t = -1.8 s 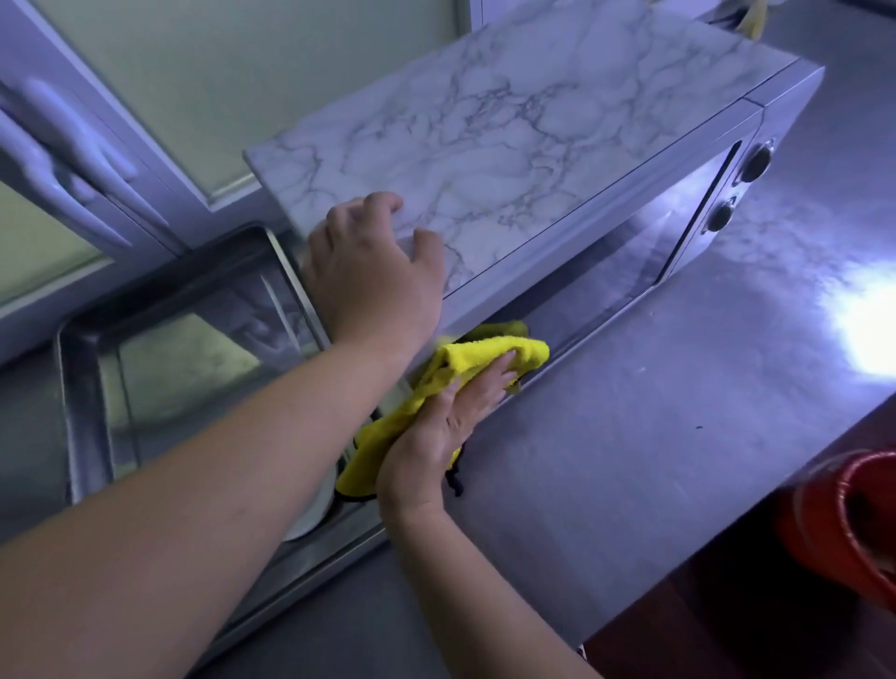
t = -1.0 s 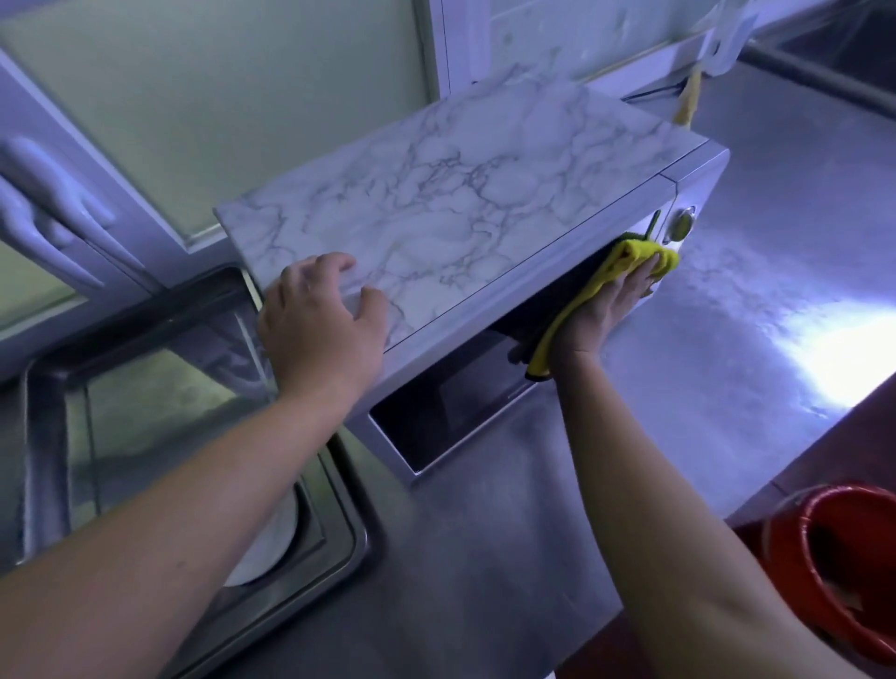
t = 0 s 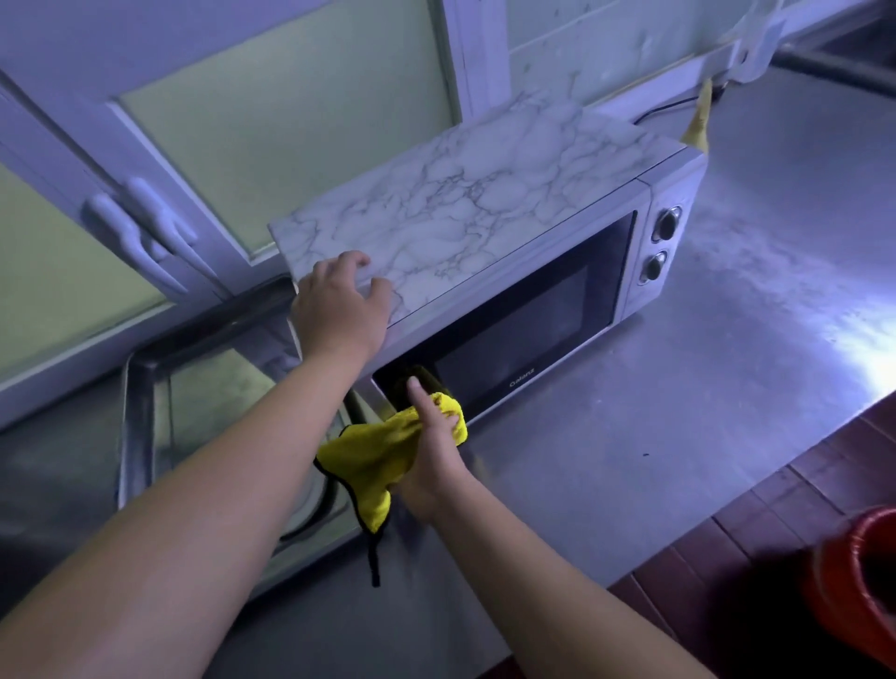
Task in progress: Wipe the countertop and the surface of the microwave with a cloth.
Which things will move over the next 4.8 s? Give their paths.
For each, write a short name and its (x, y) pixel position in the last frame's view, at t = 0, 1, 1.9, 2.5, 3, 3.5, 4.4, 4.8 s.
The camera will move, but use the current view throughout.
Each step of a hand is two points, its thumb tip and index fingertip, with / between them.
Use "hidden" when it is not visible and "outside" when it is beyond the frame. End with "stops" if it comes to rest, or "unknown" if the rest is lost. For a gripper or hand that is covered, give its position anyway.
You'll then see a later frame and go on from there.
yellow cloth with black trim: (385, 451) (625, 565) (655, 459) (792, 335) (707, 310) (811, 363) (652, 213) (628, 279)
left hand: (373, 279)/(366, 261) (575, 526)/(561, 402) (617, 446)/(618, 423) (736, 324)/(704, 304) (709, 320)/(694, 305) (784, 374)/(796, 341) (575, 180)/(556, 159) (577, 178)/(555, 160)
right hand: (403, 372)/(445, 410) (703, 542)/(638, 493) (695, 476)/(666, 427) (825, 271)/(792, 282) (787, 351)/(731, 365) (834, 326)/(766, 333) (652, 232)/(649, 187) (622, 318)/(646, 257)

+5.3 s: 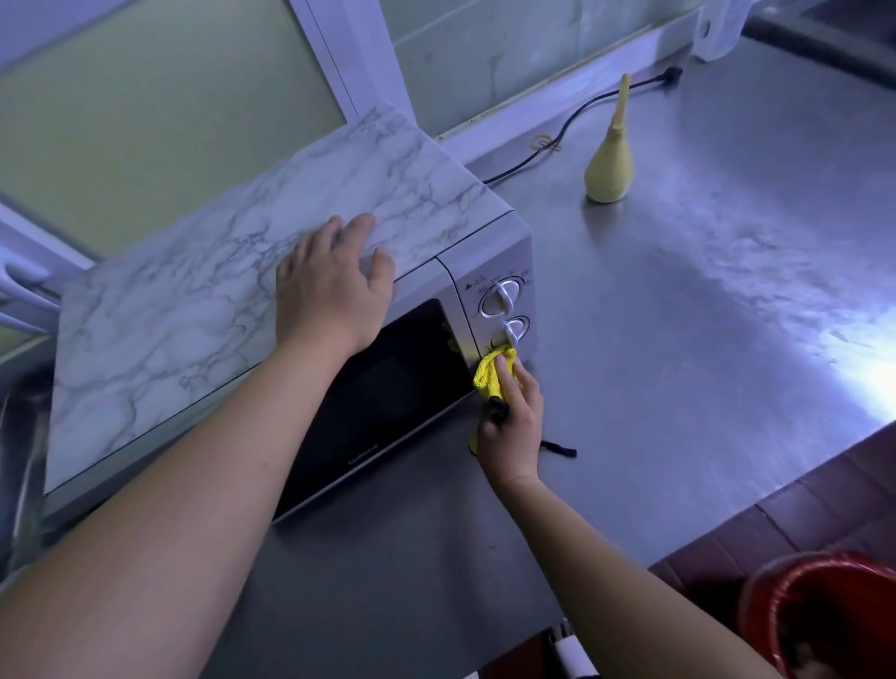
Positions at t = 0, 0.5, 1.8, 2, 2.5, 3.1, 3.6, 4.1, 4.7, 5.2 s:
yellow cloth with black trim: (491, 378) (477, 304) (511, 294) (521, 360) (551, 377) (448, 377) (430, 320) (550, 358) (458, 388) (542, 339)
right hand: (495, 421)/(493, 358) (484, 349)/(480, 276) (525, 337)/(523, 269) (526, 392)/(533, 330) (558, 357)/(556, 361) (466, 360)/(457, 305) (428, 354)/(421, 271) (563, 350)/(561, 307) (477, 375)/(480, 363) (547, 376)/(541, 315)

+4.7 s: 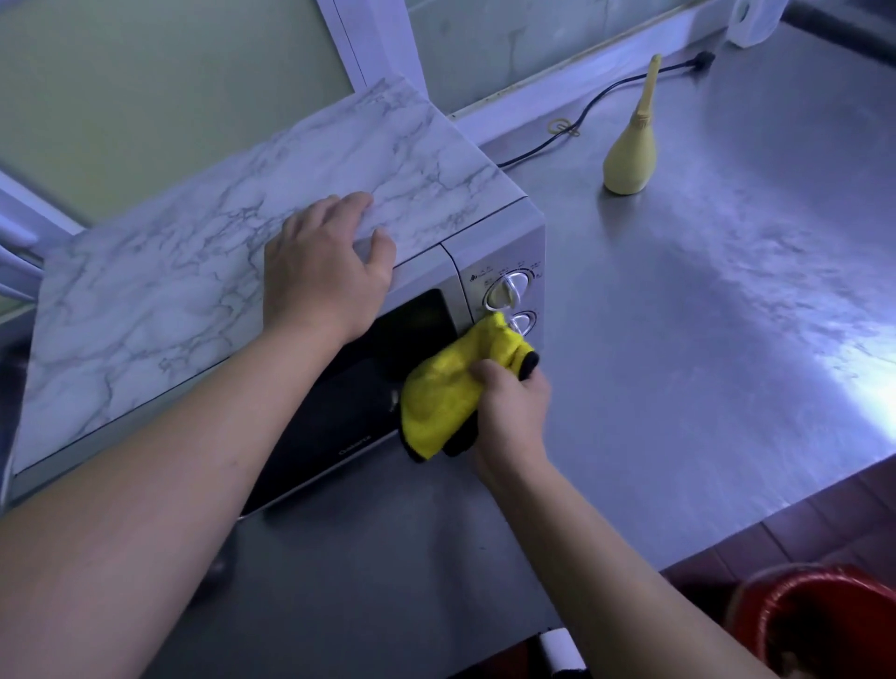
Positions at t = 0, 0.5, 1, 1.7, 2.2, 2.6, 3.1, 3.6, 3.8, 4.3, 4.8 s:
yellow cloth with black trim: (456, 385) (547, 338) (486, 388) (444, 325) (471, 399) (469, 334) (475, 343) (527, 412) (537, 334) (511, 430) (503, 381)
right hand: (478, 372)/(482, 359) (552, 377)/(550, 312) (492, 398)/(520, 348) (471, 385)/(457, 305) (482, 439)/(466, 380) (501, 387)/(479, 301) (492, 400)/(488, 320) (546, 415)/(537, 361) (540, 368)/(532, 308) (523, 409)/(494, 381) (528, 387)/(538, 346)

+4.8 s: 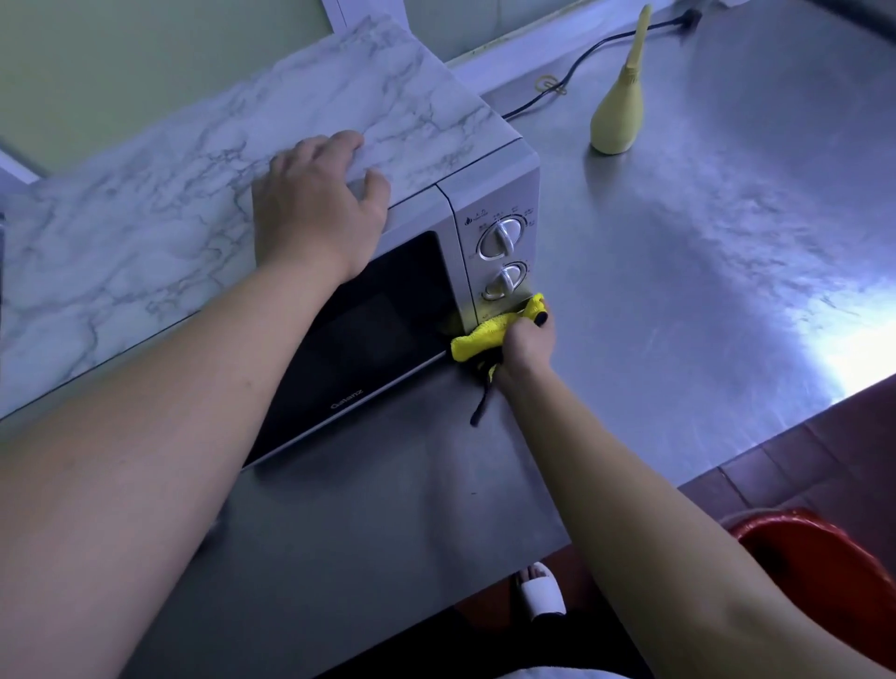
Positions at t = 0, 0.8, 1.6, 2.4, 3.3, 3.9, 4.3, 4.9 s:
yellow cloth with black trim: (494, 332) (692, 350) (668, 382) stops
microwave with marble-patterned top: (263, 245) (263, 245) (280, 262) (302, 261) (318, 385) (313, 381) (304, 269) (290, 228)
left hand: (369, 168)/(353, 140) (370, 170)/(353, 144) (175, 278)/(148, 242) (138, 289)/(133, 248) (29, 317)/outside (129, 356)/(45, 339) (149, 231)/(91, 228) (144, 162)/(108, 165)
right hand: (518, 339)/(527, 301) (631, 383)/(617, 334) (316, 115)/(332, 74) (317, 74)/(365, 64) (405, 362)/(448, 299) (332, 512)/(323, 459) (281, 341)/(282, 319) (209, 275)/(231, 259)

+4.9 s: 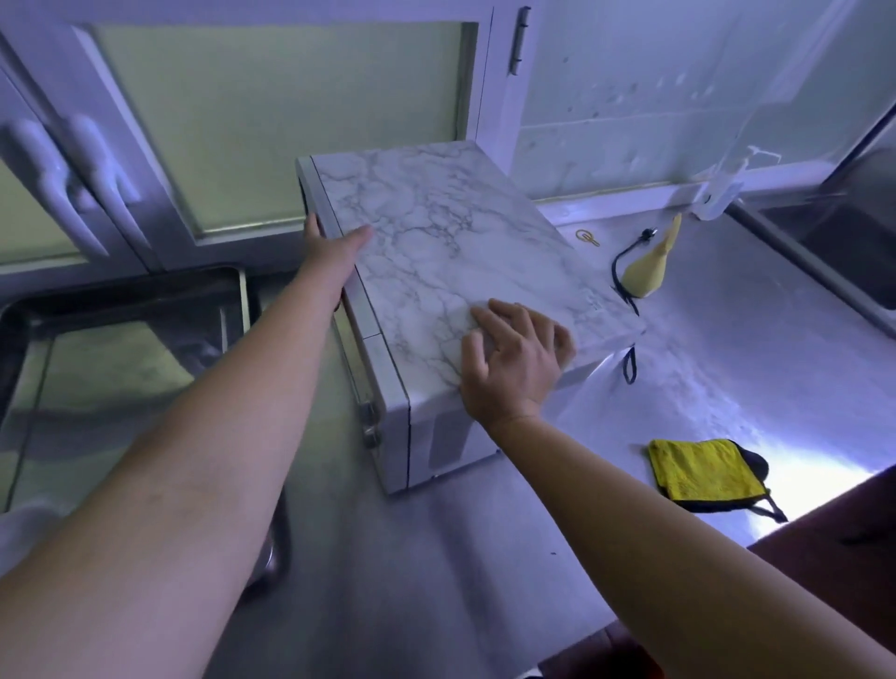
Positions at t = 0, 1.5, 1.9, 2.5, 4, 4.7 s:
yellow cloth with black trim: (707, 473) (731, 527) (587, 549) (621, 533) (403, 494) (620, 370)
left hand: (372, 229)/(316, 219) (704, 538)/(664, 475) (606, 530)/(580, 489) (535, 374)/(541, 361) (442, 306)/(436, 279) (443, 308)/(439, 277)
right hand: (479, 330)/(470, 320) (730, 523)/(726, 503) (604, 576)/(605, 494) (630, 518)/(635, 504) (409, 471)/(400, 445) (597, 371)/(631, 361)

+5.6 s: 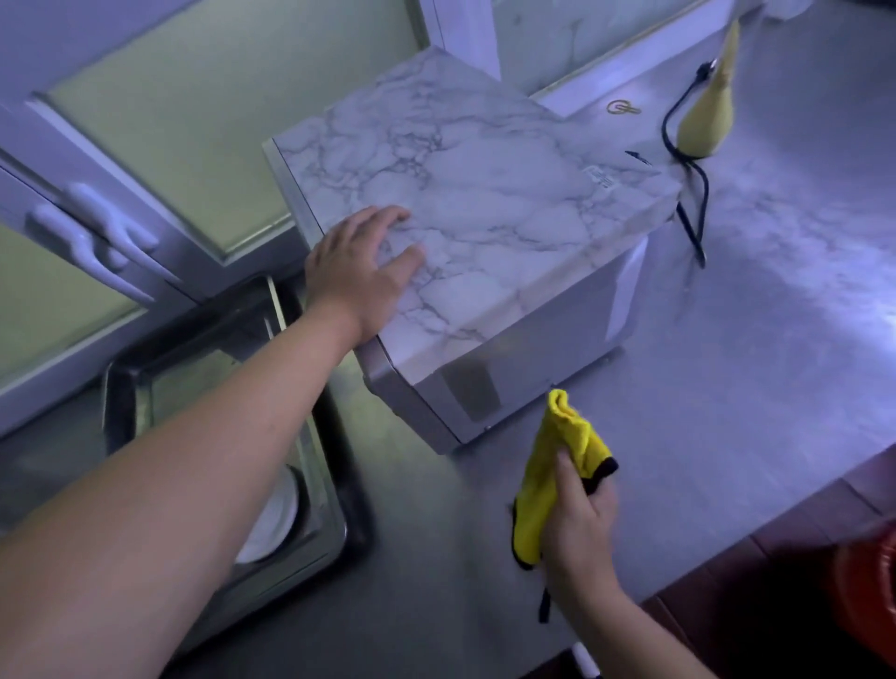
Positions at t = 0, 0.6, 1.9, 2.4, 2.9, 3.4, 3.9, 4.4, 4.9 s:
yellow cloth with black trim: (557, 469) (545, 364) (585, 365) (427, 486) (678, 347) (591, 365) (445, 462) (637, 378) (648, 279)
left hand: (417, 246)/(410, 216) (417, 244)/(408, 212) (414, 244)/(406, 212) (415, 246)/(407, 217) (437, 259)/(415, 221) stops
right hand: (558, 441)/(566, 412) (520, 354)/(575, 326) (566, 351)/(589, 350) (423, 469)/(435, 443) (672, 337)/(679, 324) (600, 337)/(584, 332) (468, 434)/(432, 447) (645, 354)/(624, 341) (613, 279)/(649, 269)

